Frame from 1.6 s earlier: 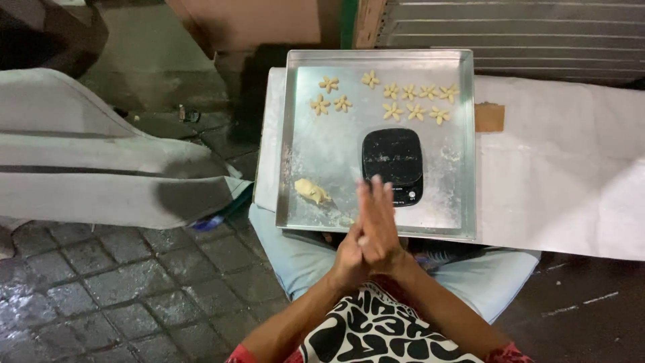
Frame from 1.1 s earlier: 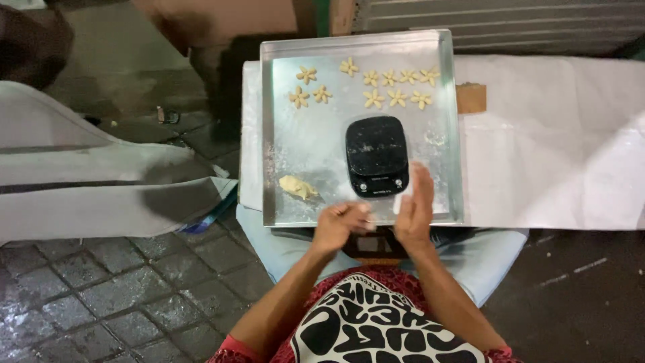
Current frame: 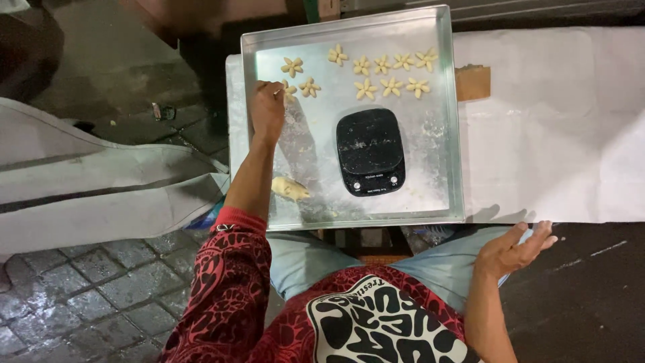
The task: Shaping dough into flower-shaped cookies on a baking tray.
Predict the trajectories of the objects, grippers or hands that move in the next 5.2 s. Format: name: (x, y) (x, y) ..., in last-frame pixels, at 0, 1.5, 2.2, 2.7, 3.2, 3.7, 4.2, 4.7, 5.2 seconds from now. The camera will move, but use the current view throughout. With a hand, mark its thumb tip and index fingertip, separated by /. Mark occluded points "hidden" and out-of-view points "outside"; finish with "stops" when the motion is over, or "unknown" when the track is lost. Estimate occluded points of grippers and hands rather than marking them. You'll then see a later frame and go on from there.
small dough petal: (278, 92) (265, 91) stops
small dough petal: hidden (286, 198) (294, 211) (334, 234) hidden hidden hidden (317, 216) (261, 147)
left hand: (280, 92)/(282, 89) (295, 204)/(290, 180) (289, 202)/(281, 174) (338, 223)/(346, 210) (351, 235)/(374, 234) (334, 224)/(370, 206) (337, 221)/(358, 199) (329, 207)/(332, 195) (277, 142)/(275, 134)
right hand: (525, 226)/(543, 220) (294, 199)/(298, 185) (305, 207)/(305, 199) (343, 229)/(340, 211) (361, 256)/(353, 198) (351, 259)/(358, 218) (348, 245)/(354, 188) (337, 208)/(334, 190) (397, 193)/(399, 182)

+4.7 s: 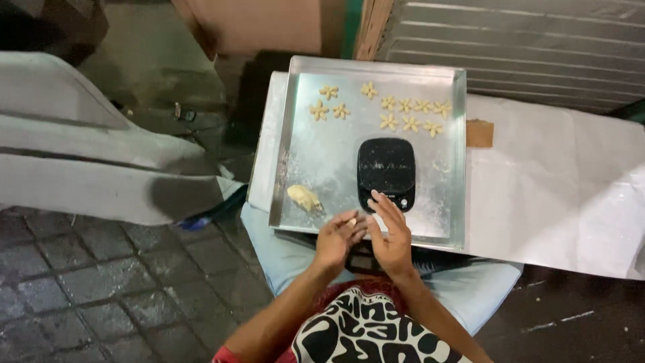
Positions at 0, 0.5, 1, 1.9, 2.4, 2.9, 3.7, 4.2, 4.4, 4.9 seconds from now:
small dough petal: (353, 221) (309, 156) (308, 128) stops
small dough petal: hidden hidden hidden hidden hidden (316, 207) (340, 213) (370, 180) (374, 174) (360, 218)
left hand: (354, 221)/(356, 212) (313, 159)/(312, 152) (303, 129)/(308, 128) (301, 174)/(308, 157) (310, 215)/(311, 192) (311, 214)/(313, 193) (336, 216)/(337, 206) (373, 185)/(371, 175) (374, 180)/(373, 173) (358, 219)/(356, 214)
right hand: (369, 218)/(370, 201) (416, 218)/(419, 207) (414, 217)/(417, 209) (406, 216)/(410, 208) (314, 212)/(317, 198) (317, 210)/(318, 205) (344, 211)/(347, 208) (385, 205)/(385, 200) (390, 212)/(390, 208) (365, 224)/(367, 217)

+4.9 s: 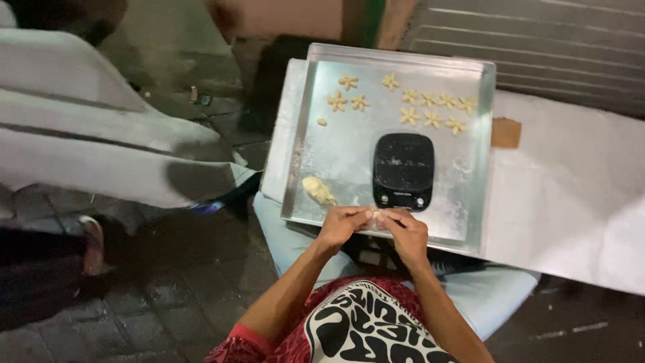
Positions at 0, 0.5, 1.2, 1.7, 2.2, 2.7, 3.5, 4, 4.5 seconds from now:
small dough petal: (376, 214) (359, 221) hidden hidden hidden (363, 184) (325, 126) (326, 122) (335, 120)
left hand: (373, 214)/(371, 210) (356, 217)/(359, 219) (363, 209)/(389, 204) (369, 200)/(387, 188) (373, 204)/(392, 186) (366, 184)/(366, 173) (326, 132)/(322, 127) (327, 128)/(326, 127) (324, 172)/(322, 166)
right hand: (381, 220)/(383, 213) (361, 224)/(360, 216) (376, 223)/(382, 173) (391, 208)/(391, 159) (419, 177)/(418, 148) (442, 179)/(423, 152) (406, 213)/(402, 203) (403, 212)/(402, 205) (485, 318)/(488, 311)

